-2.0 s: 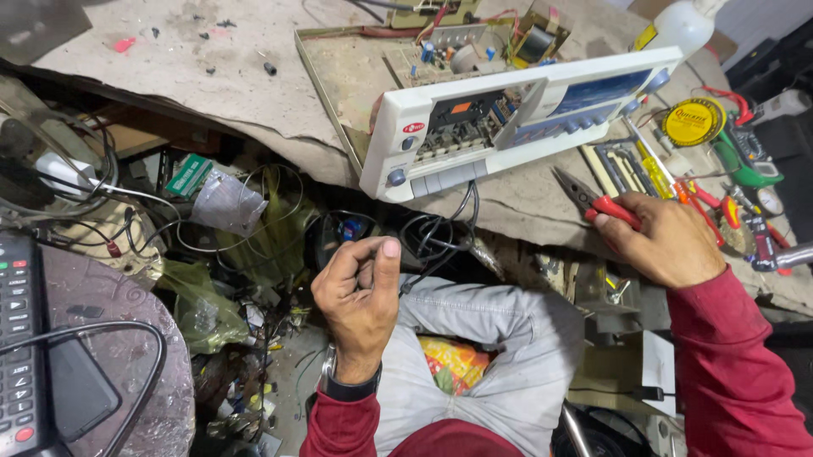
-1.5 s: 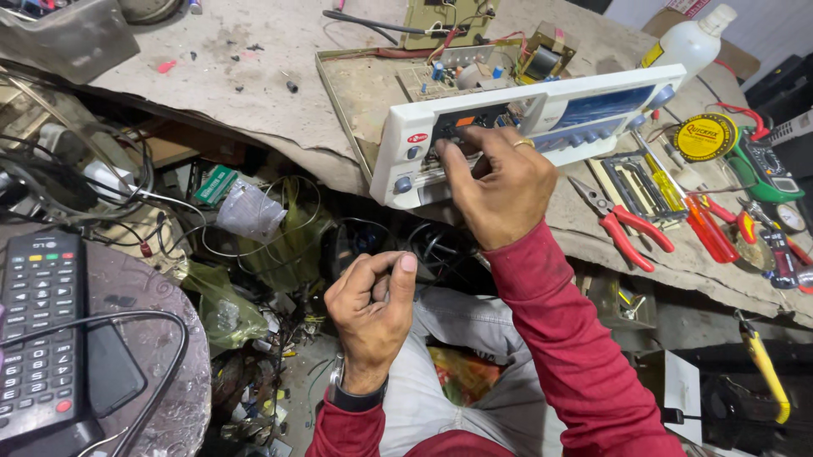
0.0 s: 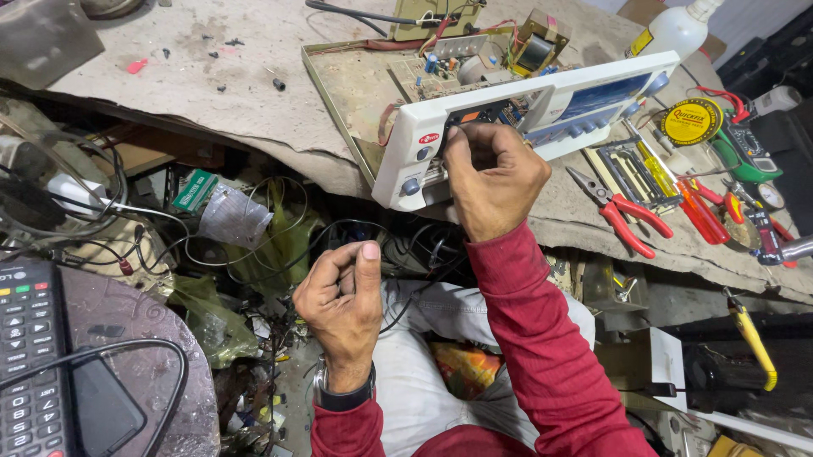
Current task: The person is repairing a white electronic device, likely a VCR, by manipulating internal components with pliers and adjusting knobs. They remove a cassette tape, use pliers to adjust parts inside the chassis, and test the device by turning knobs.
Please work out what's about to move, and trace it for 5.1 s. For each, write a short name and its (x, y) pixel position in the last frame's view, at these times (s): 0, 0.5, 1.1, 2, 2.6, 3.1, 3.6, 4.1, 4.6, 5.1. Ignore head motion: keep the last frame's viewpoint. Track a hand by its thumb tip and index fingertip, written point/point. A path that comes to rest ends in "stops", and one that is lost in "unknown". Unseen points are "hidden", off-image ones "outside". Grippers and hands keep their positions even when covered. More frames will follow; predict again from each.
right hand: (457, 130)/(461, 133) (451, 131)/(456, 125) (451, 125)/(459, 125) (443, 133)/(463, 124) (449, 135)/(458, 136) (484, 144)/(476, 143) (448, 142)/(456, 135) (446, 143)/(458, 134) (456, 137)/(458, 134) (458, 136)/(457, 136)

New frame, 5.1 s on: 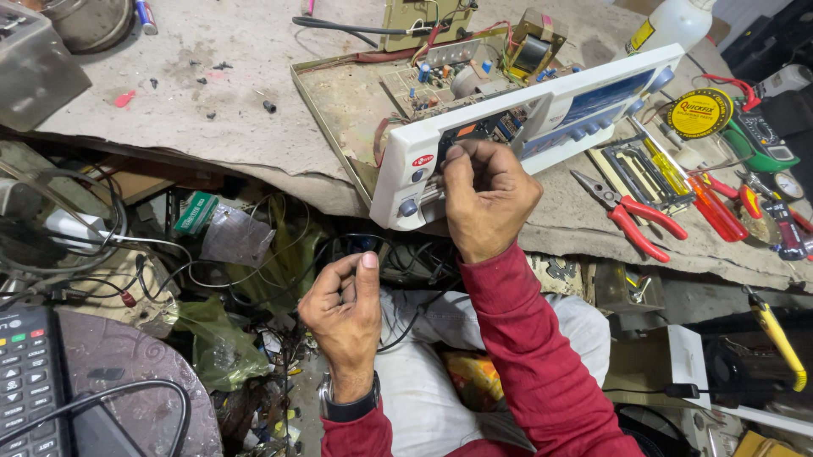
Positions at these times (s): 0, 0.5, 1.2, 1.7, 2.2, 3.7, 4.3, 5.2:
red-handled needle-nose pliers: (622, 208) (625, 200) (637, 217) (717, 227) (544, 185) (518, 173) (508, 190) (545, 150)
left hand: (370, 256)/(363, 258) (322, 259)/(323, 258) (577, 251)/(607, 215) (597, 204)/(611, 189) (519, 172)/(515, 153) (501, 166)/(502, 144) (504, 249)/(492, 205) (513, 189)/(522, 157)
right hand: (457, 149)/(456, 148) (625, 209)/(641, 196) (638, 245)/(650, 209) (761, 266)/(688, 238) (562, 225)/(540, 217) (532, 182)/(527, 207) (494, 204)/(482, 217) (527, 169)/(577, 208)

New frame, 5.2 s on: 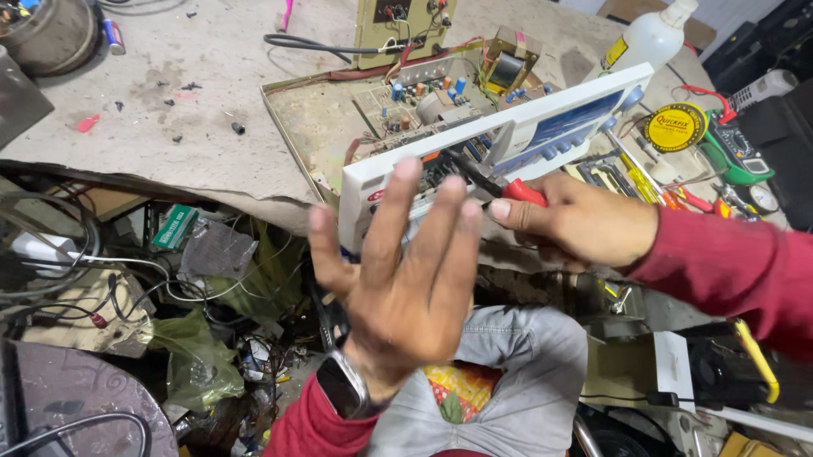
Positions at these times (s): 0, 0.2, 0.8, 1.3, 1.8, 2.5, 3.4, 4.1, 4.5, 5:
red-handled needle-nose pliers: (508, 189) (486, 213) (478, 227) (463, 231) (451, 230) (484, 221) (496, 206) (498, 208) (498, 211) (496, 215)
left hand: (461, 241)/(467, 211) (495, 288)/(491, 270) (462, 272)/(457, 260) (437, 180)/(435, 157) (473, 113)/(461, 103) (483, 179)/(498, 156) (549, 293)/(584, 253) (498, 280)/(516, 252) (492, 254)/(501, 226) (490, 257)/(497, 235)
right hand: (492, 206)/(544, 245) (485, 222)/(480, 251) (502, 217)/(455, 230) (445, 245)/(439, 251) (435, 239)/(417, 250) (498, 208)/(488, 234) (627, 192)/(523, 197) (564, 275)/(599, 219) (551, 276)/(594, 243) (524, 274)/(590, 240)

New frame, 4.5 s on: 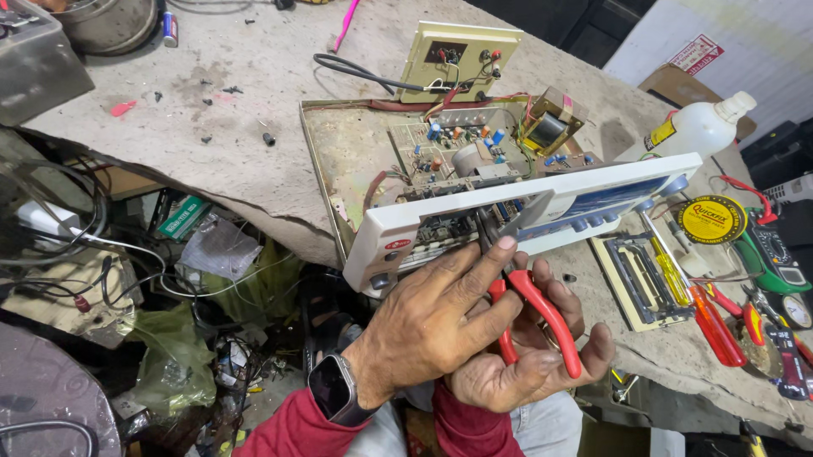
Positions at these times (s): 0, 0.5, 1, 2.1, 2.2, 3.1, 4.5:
red-handled needle-nose pliers: (508, 275) (505, 279) (503, 279) (503, 275) (505, 276) (522, 264) (525, 267)
left hand: (493, 321)/(509, 294) (491, 323)/(503, 301) (493, 323)/(502, 300) (494, 316)/(499, 299) (495, 315)/(502, 298) (496, 182)/(480, 151) (495, 201)/(482, 94)
right hand: (552, 358)/(602, 329) (524, 349)/(598, 325) (511, 350)/(601, 329) (545, 369)/(569, 343) (556, 362)/(561, 352) (594, 324)/(586, 338) (560, 287)/(581, 285)

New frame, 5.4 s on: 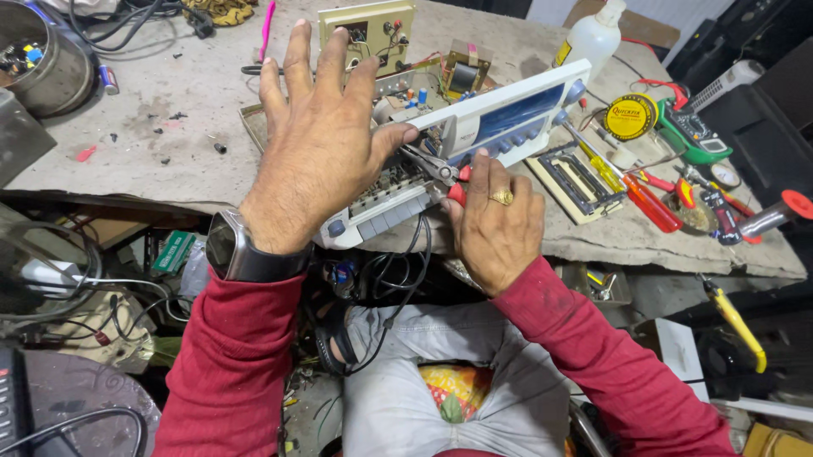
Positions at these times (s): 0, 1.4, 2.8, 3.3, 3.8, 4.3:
red-handled needle-nose pliers: (455, 179) (418, 210) (467, 193) (467, 179) stops
left hand: (412, 134)/(370, 60) (362, 147)/(368, 60) (356, 143)/(364, 34) (353, 141)/(365, 42) (358, 132)/(372, 38) (366, 127)/(378, 46)
right hand: (449, 203)/(483, 152) (397, 254)/(409, 238) (470, 223)/(470, 220) (465, 198)/(483, 206) (461, 200)/(468, 209) (461, 213)/(467, 212)

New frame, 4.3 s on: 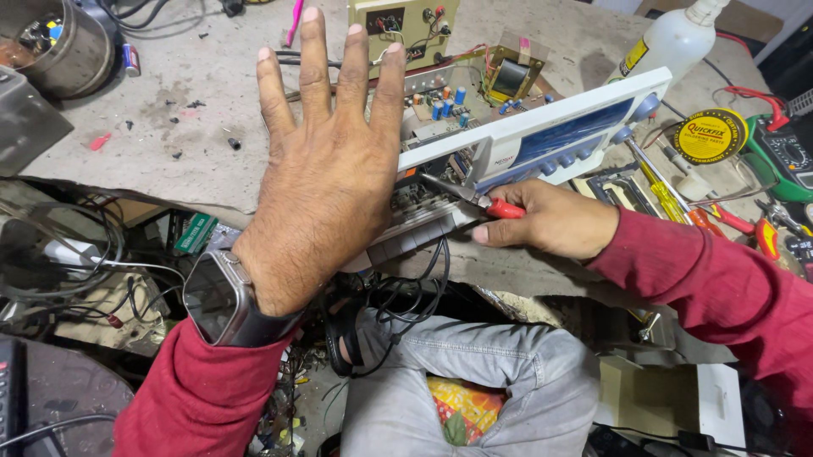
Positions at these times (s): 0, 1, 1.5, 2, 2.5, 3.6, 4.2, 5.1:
red-handled needle-nose pliers: (488, 204) (490, 207) (492, 200) (495, 199) (488, 197) (498, 182) (499, 168) (546, 246)
left hand: (370, 143)/(387, 48) (370, 142)/(381, 51) (426, 149)/(415, 117) (424, 141)/(417, 119) (441, 158)/(434, 126) (444, 157)/(427, 146) (447, 160)/(420, 159) (402, 123)/(422, 78)
right hand: (480, 239)/(488, 236) (505, 237)/(486, 238) (484, 224)/(502, 206) (487, 229)/(494, 220) (502, 232)/(505, 199) (521, 193)/(530, 177) (518, 138)/(529, 120) (543, 291)/(535, 274)

